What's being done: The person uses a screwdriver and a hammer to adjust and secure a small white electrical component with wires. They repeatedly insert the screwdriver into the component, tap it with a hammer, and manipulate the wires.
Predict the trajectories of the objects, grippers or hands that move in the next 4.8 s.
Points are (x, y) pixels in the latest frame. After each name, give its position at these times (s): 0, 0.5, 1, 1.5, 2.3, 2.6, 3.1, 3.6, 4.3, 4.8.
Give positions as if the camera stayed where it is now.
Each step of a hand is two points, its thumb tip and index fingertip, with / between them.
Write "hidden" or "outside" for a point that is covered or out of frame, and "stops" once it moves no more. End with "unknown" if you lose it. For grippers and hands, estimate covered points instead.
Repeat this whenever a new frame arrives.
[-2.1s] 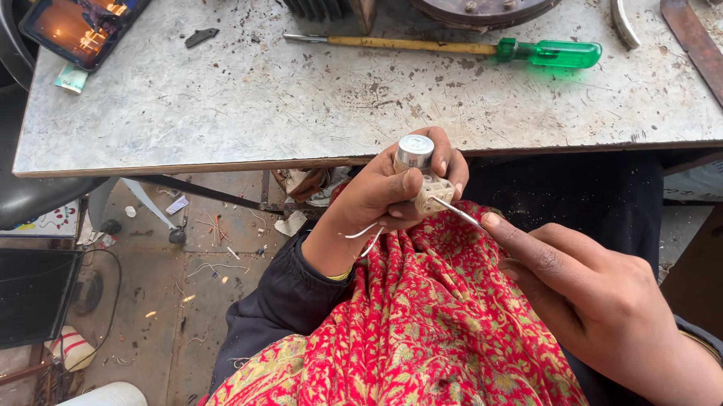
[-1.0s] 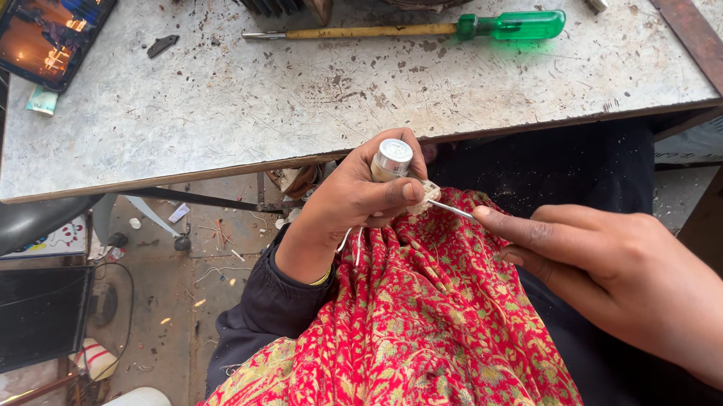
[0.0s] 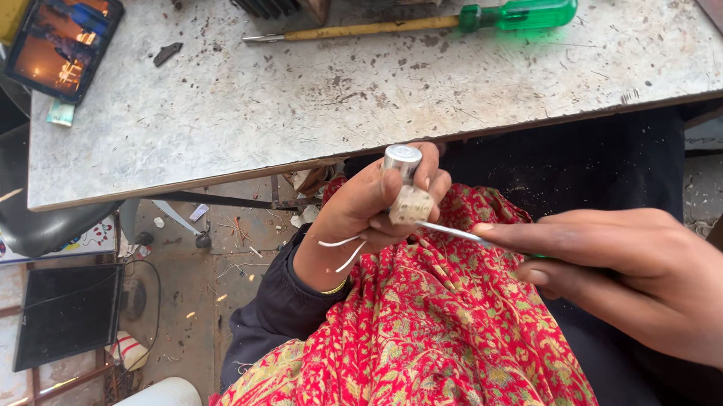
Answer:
silver capacitor with white terminal block and wires: (406, 185) (406, 174) (406, 169) (387, 168) (384, 175) (382, 183) (372, 192) (361, 210) (382, 192) (391, 172)
small green-handled screwdriver: (486, 240) (478, 218) (473, 212) (473, 212) (458, 231) (463, 244) (463, 247) (447, 261) (469, 239) (443, 210)
left hand: (382, 173)/(413, 192) (388, 157)/(417, 173) (394, 156)/(419, 163) (401, 182)/(400, 154) (365, 177)/(396, 160) (368, 199)/(393, 170) (391, 238)/(389, 181) (375, 246)/(376, 196) (395, 216)/(391, 178) (364, 162)/(396, 163)
right hand: (533, 274)/(487, 226) (524, 261)/(486, 206) (518, 259)/(484, 197) (513, 258)/(477, 199) (498, 280)/(461, 209) (509, 309)/(465, 223) (514, 315)/(472, 234) (490, 322)/(453, 243) (504, 297)/(469, 220) (459, 245)/(442, 188)

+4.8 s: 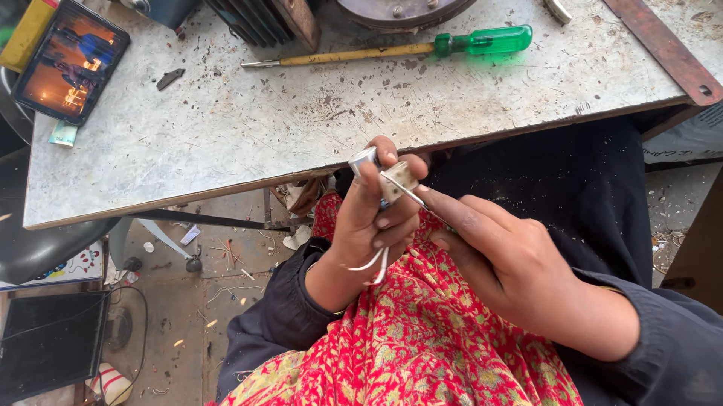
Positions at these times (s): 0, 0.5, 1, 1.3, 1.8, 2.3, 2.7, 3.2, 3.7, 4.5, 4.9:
silver capacitor with white terminal block and wires: (382, 176) (381, 179) (379, 192) (377, 192) (368, 202) (363, 186) (360, 191) (368, 190) (372, 195) (366, 209) (366, 243)
small green-handled screwdriver: (429, 210) (422, 209) (444, 234) (438, 233) (432, 241) (429, 215) (411, 224) (437, 238) (443, 243) (452, 250) (485, 258)
left hand: (357, 166)/(386, 169) (354, 166)/(385, 174) (385, 205)/(392, 185) (389, 210)/(390, 184) (373, 222)/(382, 196) (377, 199)/(374, 175) (340, 190)/(369, 178) (363, 201)/(380, 189) (380, 212)/(386, 190) (393, 246)/(383, 208) (393, 267)/(380, 246)
right hand: (446, 242)/(428, 188) (473, 266)/(436, 205) (507, 307)/(458, 232) (497, 303)/(448, 231) (492, 297)/(434, 234) (475, 268)/(432, 215) (448, 269)/(416, 220) (486, 298)/(443, 235) (497, 304)/(451, 236) (514, 301)/(461, 239) (512, 292)/(460, 236)

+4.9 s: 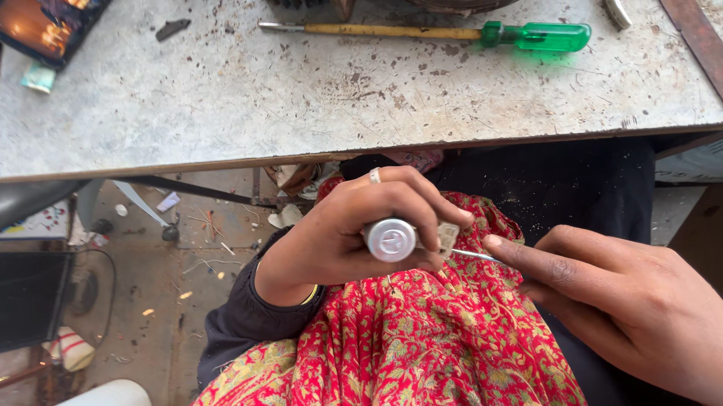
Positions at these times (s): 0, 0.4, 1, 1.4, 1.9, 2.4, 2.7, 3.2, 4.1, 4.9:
silver capacitor with white terminal block and wires: (407, 239) (407, 234) (420, 261) (411, 255) (417, 248) (381, 187) (357, 119) (357, 75) (369, 86) (347, 87)
small green-handled screwdriver: (499, 261) (511, 251) (535, 296) (497, 286) (528, 293) (651, 130) (663, 60) (648, 66) stops
left hand: (434, 269)/(425, 245) (426, 258)/(423, 239) (436, 281)/(464, 247) (435, 275)/(452, 245) (431, 281)/(444, 252) (397, 216)/(395, 172) (381, 141)/(360, 85) (370, 81)/(351, 25) (386, 122)/(363, 34) (362, 98)/(345, 50)
right hand: (539, 303)/(494, 239) (534, 275)/(502, 240) (569, 332)/(515, 271) (539, 333)/(500, 270) (549, 308)/(516, 272) (640, 162)/(646, 127) (690, 47)/(715, 13) outside outside outside

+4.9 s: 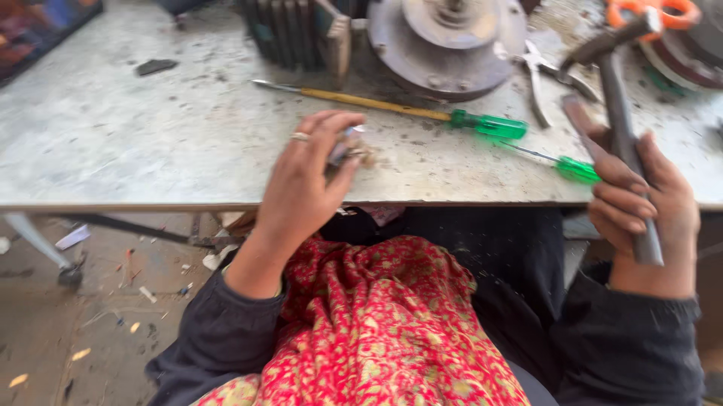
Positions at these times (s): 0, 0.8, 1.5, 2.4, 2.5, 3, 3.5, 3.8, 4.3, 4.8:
silver capacitor with white terminal block and wires: (350, 149) (370, 155) (355, 140) (359, 150) (358, 152) (371, 155) (375, 160) (380, 159) (391, 151) (394, 152)
claw hammer: (621, 118) (555, 179) (496, 195) (471, 202) (471, 202) (473, 201) (472, 197) (480, 201) (626, 245) (611, 167)
left hand: (360, 159)/(356, 120) (370, 172)/(381, 132) (352, 154)/(362, 126) (361, 154)/(357, 107) (363, 159)/(355, 106) (385, 171)/(387, 126) (375, 157)/(385, 129) (380, 169)/(395, 128) (378, 168)/(386, 128) (385, 167)/(389, 130)
right hand: (658, 156)/(622, 170) (546, 234)/(552, 236) (506, 249)/(511, 209) (488, 256)/(491, 209) (489, 255)/(495, 208) (490, 252)/(493, 206) (500, 243)/(491, 205) (498, 252)/(498, 204) (533, 276)/(541, 241) (516, 281)/(519, 234)

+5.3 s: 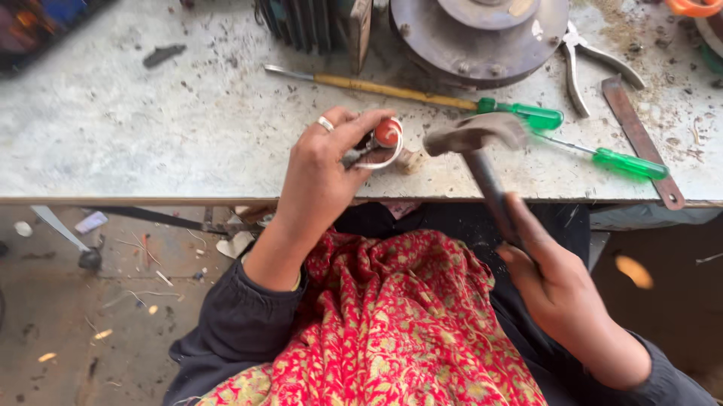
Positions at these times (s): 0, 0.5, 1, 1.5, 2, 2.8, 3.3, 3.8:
silver capacitor with white terminal block and wires: (391, 141) (384, 145) (272, 133) outside (9, 60) (16, 54) (30, 40) (20, 35)
claw hammer: (493, 192) (643, 93) (617, 54) (588, 37) hidden hidden hidden hidden
black smartphone playing a video: (40, 25) (40, 25) (40, 25) (40, 25) outside outside outside outside
left hand: (388, 155)/(391, 109) (376, 159)/(379, 113) (277, 141)/(264, 98) (26, 44)/outside (51, 64)/outside (54, 53)/outside (72, 39)/outside (49, 23)/outside
right hand: (509, 253)/(519, 197) (637, 148)/(657, 111) (612, 101)/(628, 76) (591, 99)/(593, 94) (585, 105)/(582, 112) (585, 105)/(582, 116) stops

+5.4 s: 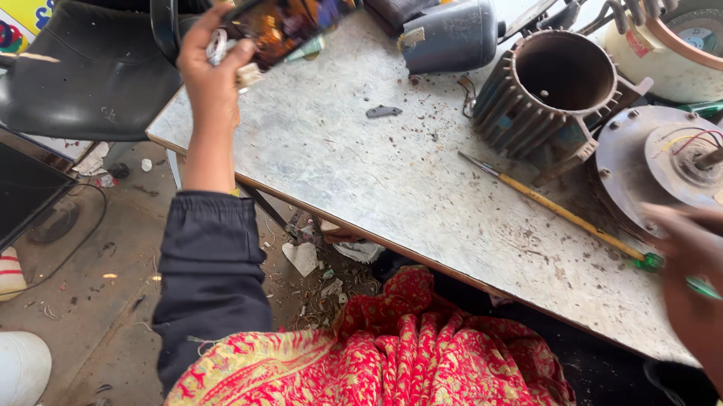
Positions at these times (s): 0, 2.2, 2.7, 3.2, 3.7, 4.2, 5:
silver capacitor with white terminal block and wires: (228, 56) (227, 69) (224, 61) (203, 85) (463, 247) (608, 403) outside
black smartphone playing a video: (285, 23) (299, 55) (301, 48) stops
yellow box: hidden (279, 17) (296, 1) (296, 1) (296, 1) hidden hidden
left hand: (251, 47)/(225, 7) (249, 65)/(236, 30) (246, 55)/(226, 14) (171, 43)/(165, 27) (473, 250)/(465, 200) outside/(653, 384) outside/(610, 398)
right hand: (627, 249)/(620, 213) (302, 5)/(307, 4) (438, 93)/(418, 56) unknown

